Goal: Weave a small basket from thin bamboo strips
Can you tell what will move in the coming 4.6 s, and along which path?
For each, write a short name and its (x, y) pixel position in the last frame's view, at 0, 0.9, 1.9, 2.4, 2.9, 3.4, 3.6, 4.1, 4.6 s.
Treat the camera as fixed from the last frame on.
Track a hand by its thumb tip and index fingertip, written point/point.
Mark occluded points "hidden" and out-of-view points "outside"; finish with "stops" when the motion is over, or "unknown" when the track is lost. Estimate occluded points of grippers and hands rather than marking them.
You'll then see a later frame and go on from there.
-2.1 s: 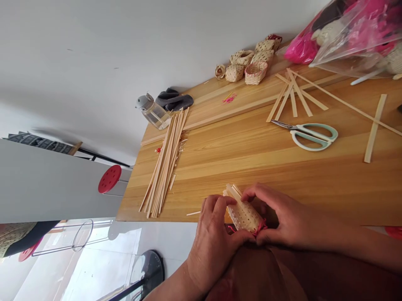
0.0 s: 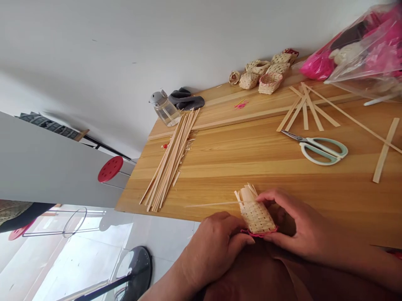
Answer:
partly woven bamboo basket: (256, 213) (260, 219) (262, 220) (263, 220) (257, 214) (255, 212) (257, 213) (261, 218) (264, 220)
left hand: (251, 238)/(252, 233) (251, 196)/(247, 197) (260, 200)/(248, 201) (258, 198)/(244, 196) (242, 190)/(233, 194) (251, 222)/(253, 233) (246, 214)/(244, 204) (252, 223)/(250, 218) (251, 224)/(250, 215)
right hand: (265, 231)/(258, 203) (263, 217)/(255, 206) (260, 204)/(268, 212) (257, 201)/(264, 209) (255, 225)/(251, 205) (260, 218)/(254, 200) (259, 219)/(255, 202) (261, 238)/(258, 216) (264, 247)/(259, 210)

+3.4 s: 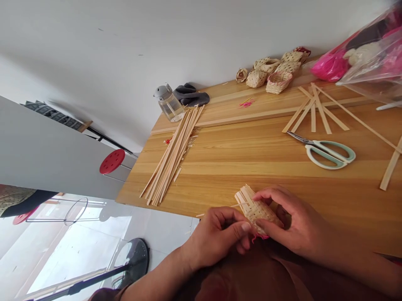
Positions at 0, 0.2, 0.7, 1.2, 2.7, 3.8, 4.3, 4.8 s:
partly woven bamboo basket: (256, 212) (258, 213) (262, 219) (265, 220) (258, 200) (258, 218) (256, 220) (255, 224)
left hand: (252, 221)/(253, 232) (247, 214)/(245, 203) (252, 223)/(251, 217) (252, 224)/(250, 214) (256, 218)/(253, 198) (250, 203)/(242, 197) (251, 202)/(244, 202) (259, 216)/(252, 205)
right hand: (260, 218)/(256, 200) (260, 219)/(256, 202) (260, 237)/(258, 216) (264, 247)/(260, 210) (262, 219)/(261, 194) (265, 240)/(256, 209) (252, 204)/(249, 196) (253, 211)/(262, 213)

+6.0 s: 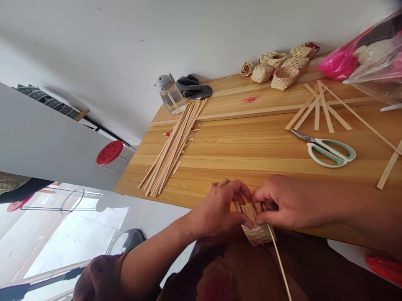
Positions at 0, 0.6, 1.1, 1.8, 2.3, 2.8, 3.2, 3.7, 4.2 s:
partly woven bamboo basket: (256, 224) (253, 219) (253, 217) (251, 213) stops
left hand: (257, 228)/(248, 201) (252, 208)/(248, 193) (249, 201)/(249, 189) (244, 196)/(245, 190) (243, 191)/(243, 193) (236, 189)/(244, 186) (244, 196)/(244, 189) (244, 194)/(242, 192) (246, 197)/(243, 191)
right hand: (261, 219)/(273, 221) (253, 208)/(266, 209) (253, 207)/(260, 208) (258, 201)/(256, 205) (252, 196)/(256, 201) (246, 195)/(246, 198) (245, 194)/(251, 199) (245, 191)/(253, 199) unknown

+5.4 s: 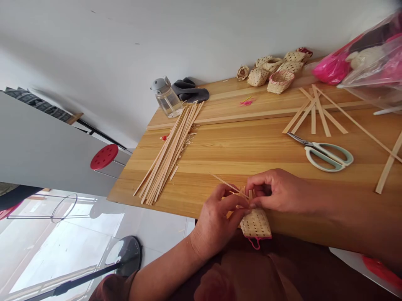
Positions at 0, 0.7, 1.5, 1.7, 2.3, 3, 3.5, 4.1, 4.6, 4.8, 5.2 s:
partly woven bamboo basket: (254, 220) (258, 221) (261, 227) (259, 225) (258, 223) (258, 223) (258, 222) (257, 221) (255, 220) (257, 223) (253, 219)
left hand: (246, 208)/(248, 208) (250, 214)/(250, 209) (262, 217)/(253, 211) (264, 218)/(255, 210) (264, 218)/(251, 210) (262, 220)/(251, 211) (254, 221)/(252, 205) (250, 220)/(251, 211) (256, 228)/(252, 215) (258, 230)/(255, 221) (234, 197)/(243, 191)
right hand: (249, 205)/(251, 202) (259, 204)/(252, 208) (253, 202)/(259, 210) (258, 198)/(264, 206) (250, 194)/(255, 199) (259, 204)/(261, 207) (256, 212)/(259, 210) (260, 218)/(260, 212) (260, 239)/(259, 212) (260, 238)/(262, 217) (264, 233)/(260, 213)

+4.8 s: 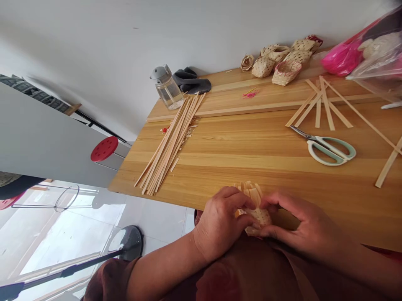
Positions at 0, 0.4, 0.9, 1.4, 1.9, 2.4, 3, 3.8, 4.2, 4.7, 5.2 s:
partly woven bamboo basket: (256, 213) (252, 210) (253, 213) (254, 216) (253, 226) (250, 226) (246, 223) (245, 211) (246, 212) (248, 212) (250, 215)
left hand: (257, 221)/(253, 211) (234, 188)/(243, 183) (240, 197)/(246, 195) (248, 205)/(244, 205) (245, 210)/(239, 210) (254, 210)/(237, 206) (243, 209)/(237, 203) (228, 202)/(231, 192) (234, 201)/(232, 198) (237, 209)/(240, 206) (238, 214)/(241, 207)
right hand: (258, 228)/(261, 208) (262, 223)/(259, 204) (265, 224)/(261, 208) (266, 227)/(262, 213) (260, 224)/(255, 220) (249, 217)/(251, 223) (249, 207)/(254, 219) (245, 213)/(237, 200) (251, 215)/(245, 211) (252, 215)/(248, 203) (254, 216)/(251, 209)

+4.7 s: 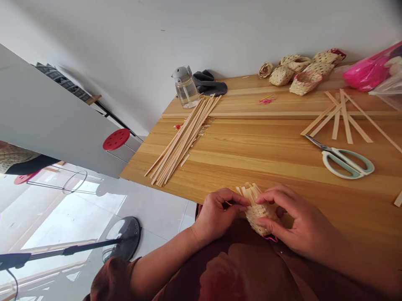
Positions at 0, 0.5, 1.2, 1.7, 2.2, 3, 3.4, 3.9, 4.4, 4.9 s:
left hand: (246, 209)/(249, 206) (247, 213)/(251, 206) (253, 194)/(245, 189) (250, 194)/(242, 189) (258, 196)/(250, 192) (256, 193)/(253, 189) (249, 192)/(256, 184) (255, 194)/(252, 188) (255, 194)/(253, 185) (253, 194)/(251, 180)
right hand: (261, 216)/(258, 203) (263, 216)/(261, 209) (268, 216)/(263, 203) (270, 218)/(259, 211) (263, 211)/(263, 216) (262, 203)/(265, 210) (264, 206)/(265, 210) (273, 199)/(268, 202) (271, 202)/(265, 205) (270, 206)/(262, 208)

